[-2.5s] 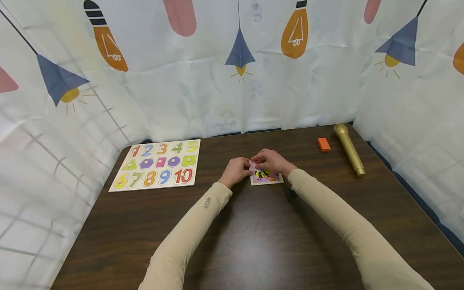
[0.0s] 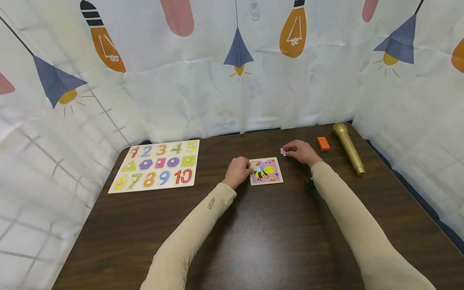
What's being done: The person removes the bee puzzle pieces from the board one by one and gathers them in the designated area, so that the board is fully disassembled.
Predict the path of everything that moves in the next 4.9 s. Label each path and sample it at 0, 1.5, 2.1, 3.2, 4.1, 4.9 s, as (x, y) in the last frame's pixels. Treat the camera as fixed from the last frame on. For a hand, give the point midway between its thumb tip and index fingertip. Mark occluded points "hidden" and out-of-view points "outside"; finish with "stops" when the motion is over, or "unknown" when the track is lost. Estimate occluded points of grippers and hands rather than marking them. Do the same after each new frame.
right hand: (279, 151) (256, 164) (252, 167) stops

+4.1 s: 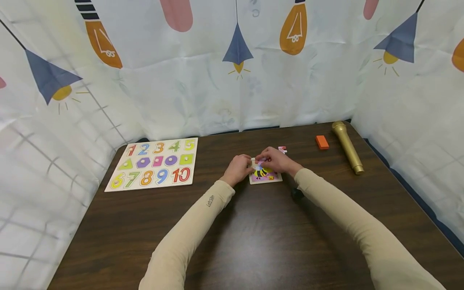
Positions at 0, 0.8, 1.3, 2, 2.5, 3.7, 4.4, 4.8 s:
pink edge jigsaw piece with wing tip: (262, 163) (263, 162) (263, 160) (289, 147) (294, 149) stops
right hand: (252, 163) (252, 165) (253, 164) (284, 148) (288, 149) (287, 150) (275, 153) (263, 165)

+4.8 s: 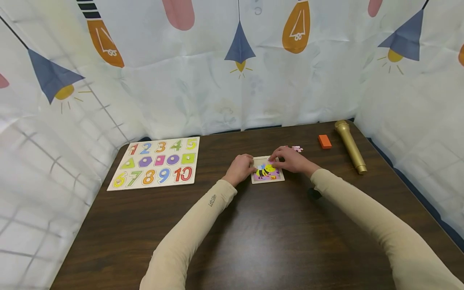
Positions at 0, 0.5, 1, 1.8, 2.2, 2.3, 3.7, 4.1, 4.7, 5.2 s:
pink corner jigsaw piece with yellow tab: (273, 161) (273, 161) (275, 161) (274, 161) (274, 161) (274, 160) (273, 158) (273, 157) (279, 152) (307, 144)
left hand: (248, 169) (250, 169) (261, 168) stops
right hand: (265, 164) (264, 166) (264, 165) (264, 165) (264, 165) (264, 164) (266, 161) (266, 161) (272, 155) (301, 147)

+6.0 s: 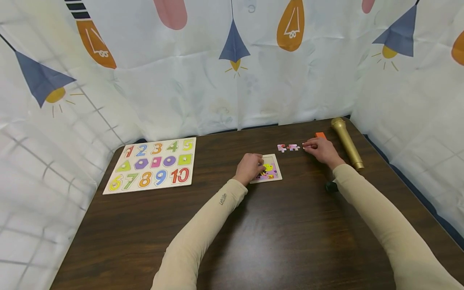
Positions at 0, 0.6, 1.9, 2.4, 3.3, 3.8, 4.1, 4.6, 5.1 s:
left hand: (259, 167) (259, 167) (255, 165) (244, 168) stops
right hand: (299, 147) (299, 148) (276, 154) (250, 169) stops

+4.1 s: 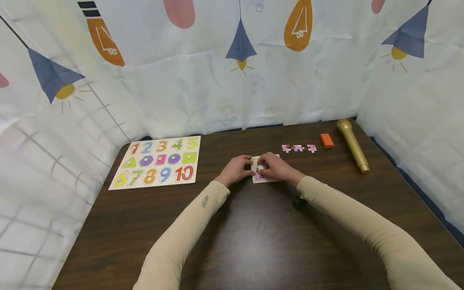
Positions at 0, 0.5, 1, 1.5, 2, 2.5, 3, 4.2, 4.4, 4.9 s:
pink jigsaw piece with bee tail: (260, 168) (260, 168) (260, 168) (260, 168) (260, 168) (260, 168) (260, 168) (291, 157) stops
right hand: (252, 170) (252, 171) (251, 170) (251, 170) (250, 170) (249, 170) (249, 170) (284, 159) (284, 160) (280, 160)

